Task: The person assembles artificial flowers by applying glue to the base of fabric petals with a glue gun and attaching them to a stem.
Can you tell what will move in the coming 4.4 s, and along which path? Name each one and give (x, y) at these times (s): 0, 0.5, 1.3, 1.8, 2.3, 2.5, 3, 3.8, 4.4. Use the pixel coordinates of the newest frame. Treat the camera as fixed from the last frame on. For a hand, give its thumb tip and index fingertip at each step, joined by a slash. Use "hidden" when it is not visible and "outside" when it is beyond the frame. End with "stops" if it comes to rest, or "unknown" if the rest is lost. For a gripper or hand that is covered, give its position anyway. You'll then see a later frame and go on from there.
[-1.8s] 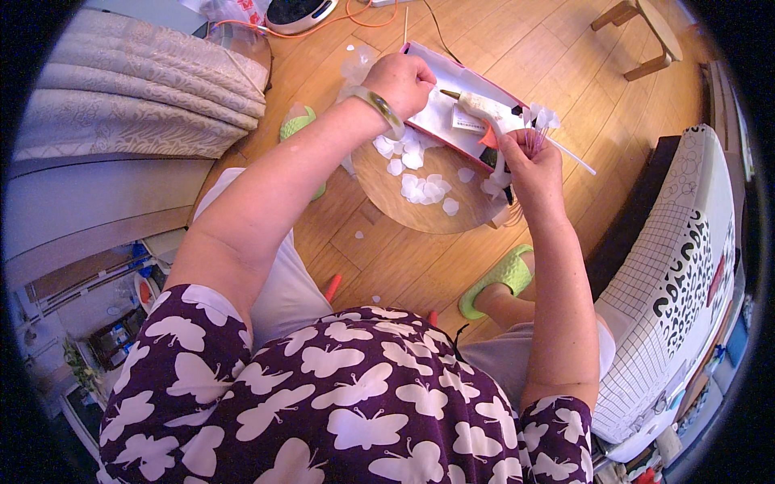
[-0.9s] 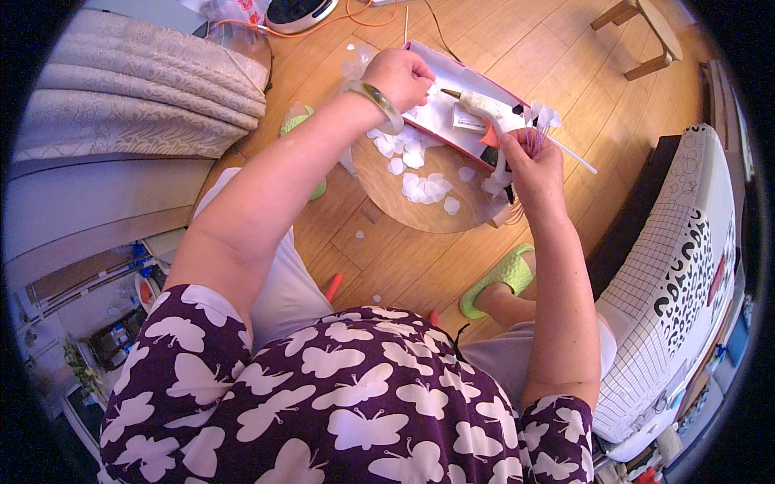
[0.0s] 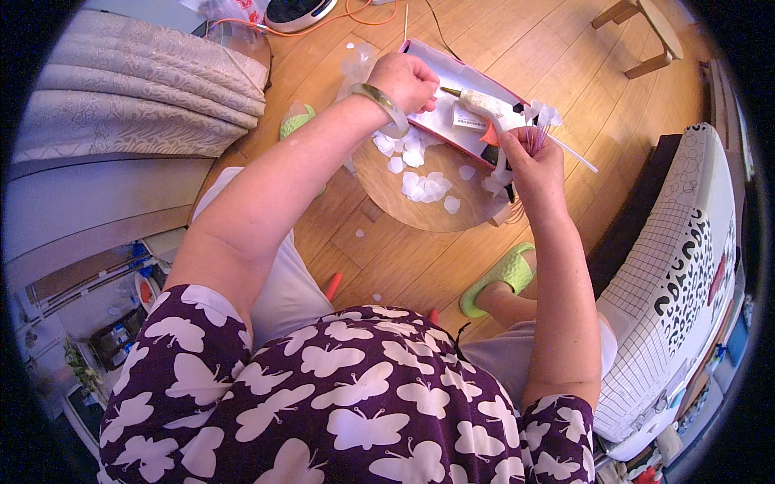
bunch of purple stems with white petals: (532, 142) (534, 142) (532, 142) (566, 162) (565, 166) (564, 163) (561, 161) stops
white fabric petal: (437, 93) (432, 93) (437, 87) (487, 123) (499, 140) (501, 141) (502, 144) (500, 147) (510, 144)
left hand: (434, 87)/(433, 86) (428, 86)/(428, 87) (435, 80)/(432, 80) (483, 117)/(482, 113) (499, 135)/(497, 130) (498, 135)/(497, 133) (499, 138)/(499, 138) (493, 151)/(498, 145) (502, 147)/(503, 146)
right hand: (504, 135)/(504, 145) (504, 135)/(504, 144) (504, 134)/(505, 145) (530, 144)/(525, 148) (521, 149)/(520, 156) (521, 150)/(519, 155) (517, 149)/(515, 154) (518, 146)/(516, 156) (523, 144)/(517, 150)

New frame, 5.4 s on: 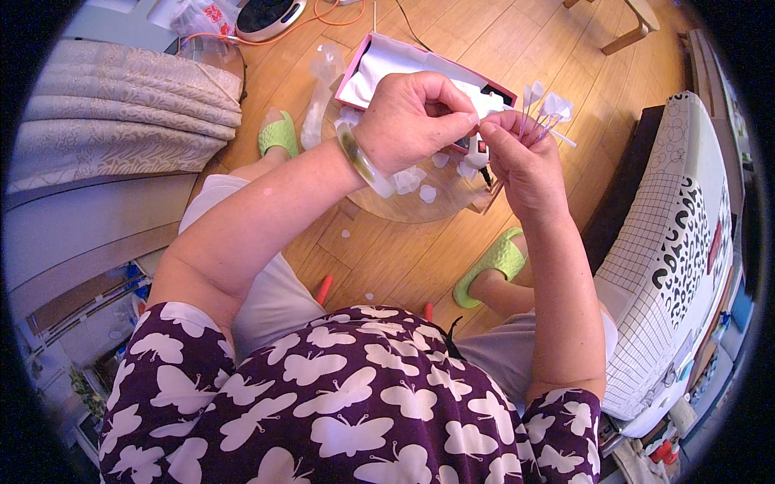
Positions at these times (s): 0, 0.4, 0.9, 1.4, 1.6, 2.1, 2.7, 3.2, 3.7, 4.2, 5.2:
bunch of purple stems with white petals: (532, 133) (531, 134) (533, 134) (530, 134) (528, 134) (532, 133) (523, 133) (539, 150) (608, 275) (561, 428) (547, 471)
white fabric petal: hidden hidden (481, 123) (478, 120) (477, 119) (475, 109) (470, 102) (488, 115) hidden hidden hidden
left hand: (471, 119)/(470, 118) (472, 120)/(473, 115) (475, 116)/(476, 116) (474, 115)/(474, 113) (472, 110)/(472, 110) (476, 119)/(478, 118) (478, 115)/(481, 121) (500, 130)/(497, 138) (529, 300)/(542, 245) (534, 444)/(540, 416) outside/(535, 456)
right hand: (487, 123)/(484, 128) (482, 125)/(482, 128) (489, 125)/(488, 130) (486, 122)/(483, 126) (485, 123)/(483, 128) (487, 121)/(486, 124) (486, 126)/(485, 124) (503, 141)/(503, 143) (591, 248)/(571, 251) (584, 456)/(583, 422) (615, 478)/(627, 458)

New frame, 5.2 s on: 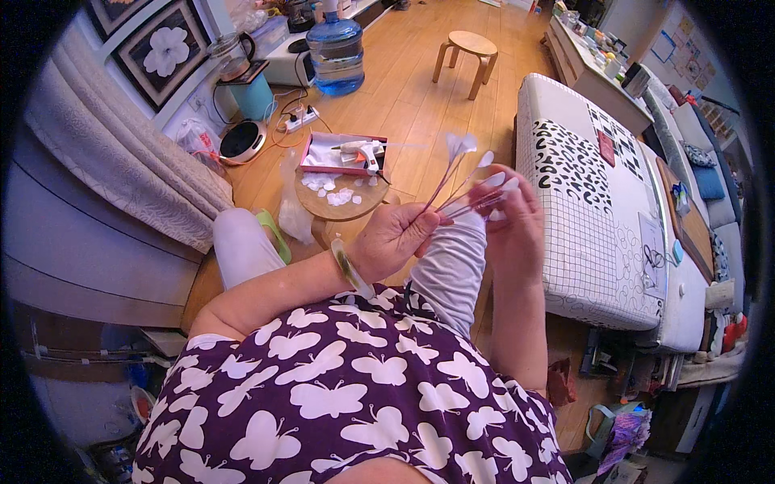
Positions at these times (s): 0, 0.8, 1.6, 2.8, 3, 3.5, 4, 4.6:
bunch of purple stems with white petals: (442, 203) (465, 227) (460, 225) (453, 233) (453, 233) (452, 231) stops
left hand: (436, 219)/(449, 227) (458, 241)/(467, 241) (450, 234)/(458, 242) (447, 230)/(456, 234) stops
right hand: (513, 187)/(495, 171) (497, 212)/(498, 209) (483, 221)/(483, 196) (519, 198)/(517, 191) (503, 200)/(506, 197) (514, 195)/(511, 197) (497, 191)/(496, 195) (493, 193)/(489, 192)

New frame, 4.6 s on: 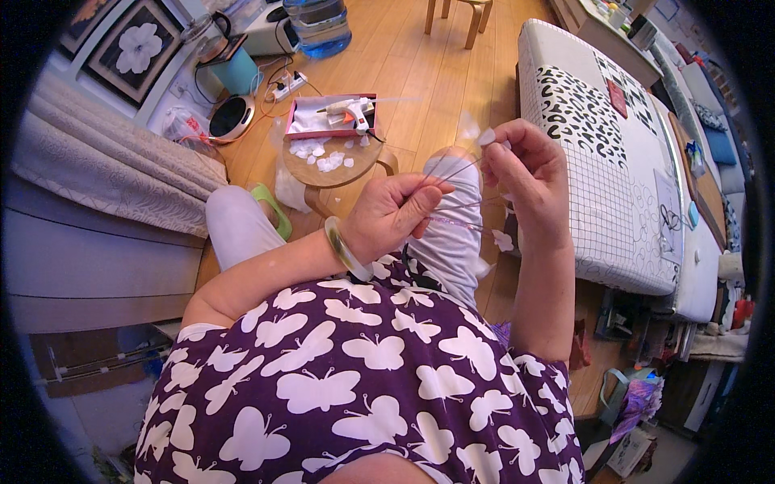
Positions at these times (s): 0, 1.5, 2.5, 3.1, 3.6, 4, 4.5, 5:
bunch of purple stems with white petals: (441, 196) (444, 201) (442, 192) (438, 199) (416, 196) (413, 192) (429, 190) (433, 215)
left hand: (438, 190)/(450, 197) (429, 188)/(429, 186) (432, 187)/(433, 192) (437, 187)/(441, 202) (436, 190)/(439, 205) (433, 192)/(433, 206) (439, 200)/(441, 223) (450, 219)/(439, 223)
right hand: (493, 148)/(489, 146) (508, 221)/(497, 190) (497, 210)/(498, 198) (513, 191)/(501, 188) (525, 178)/(511, 189) (531, 174)/(511, 184) (532, 176)/(511, 182) (516, 183)/(503, 185)

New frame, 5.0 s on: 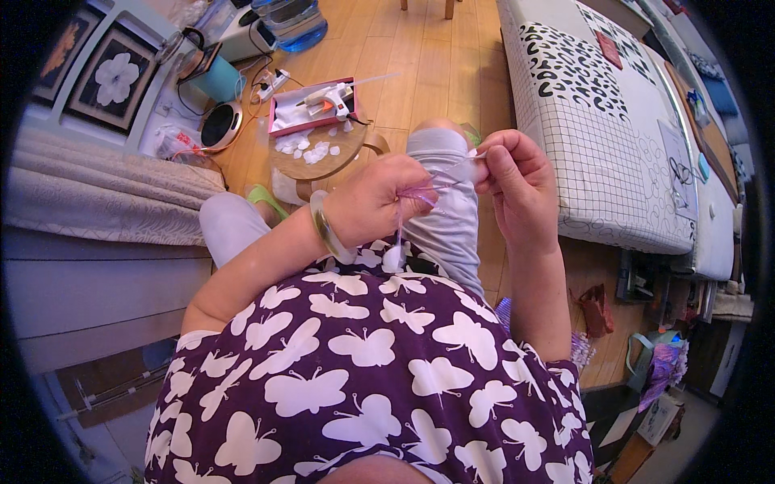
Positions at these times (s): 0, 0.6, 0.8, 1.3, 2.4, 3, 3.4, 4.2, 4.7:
bunch of purple stems with white petals: (414, 194) (393, 153) (392, 149) (402, 152) (393, 162) (391, 164) (375, 151) stops
white fabric petal: (475, 154) (477, 167) (480, 171) (473, 174) (457, 158) (452, 144) (435, 133) (429, 153) (437, 156)
left hand: (433, 196)/(422, 202) (436, 168)/(437, 180) (434, 160)/(439, 179) (451, 177)/(447, 180) (438, 170)/(439, 170) (432, 172)/(434, 178) (418, 156)/(421, 162) (413, 155)/(415, 160) (428, 165)/(425, 160)
right hand: (497, 147)/(484, 152) (489, 174)/(491, 166) (492, 176)/(491, 166) (485, 175)/(489, 141) (452, 167)/(451, 164) (442, 153)/(444, 155) (434, 158)/(427, 150) (444, 162)/(443, 152) (446, 166)/(447, 163)

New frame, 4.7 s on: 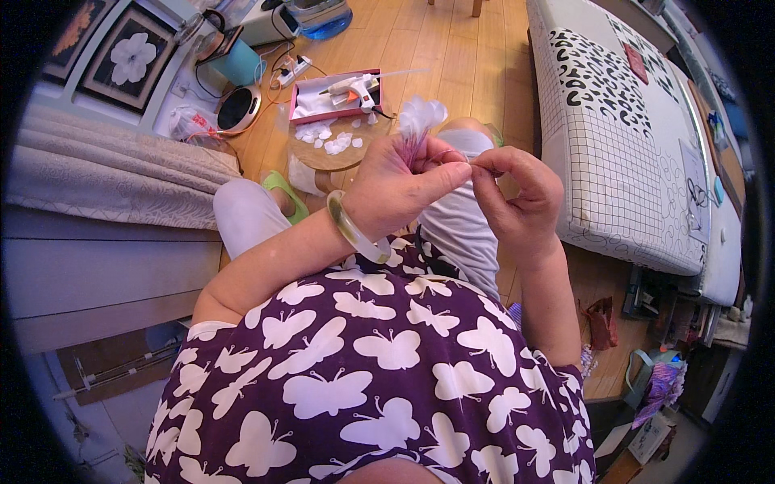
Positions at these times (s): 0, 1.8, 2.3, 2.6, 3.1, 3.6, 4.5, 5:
bunch of purple stems with white petals: (411, 149) (420, 151) (420, 152) (429, 156) (422, 152) (415, 151) (415, 150) (420, 155)
left hand: (462, 169)/(459, 163) (454, 170)/(451, 174) (455, 167)/(452, 160) (451, 167)/(453, 165) (442, 165)/(444, 166) (445, 166)/(444, 172) stops
right hand: (479, 171)/(481, 169) (467, 168)/(470, 168) (469, 168)/(476, 167) (465, 167)/(473, 167) (461, 165)/(469, 169) (456, 160)/(458, 167) (467, 169)/(467, 166) (460, 171)/(469, 167)

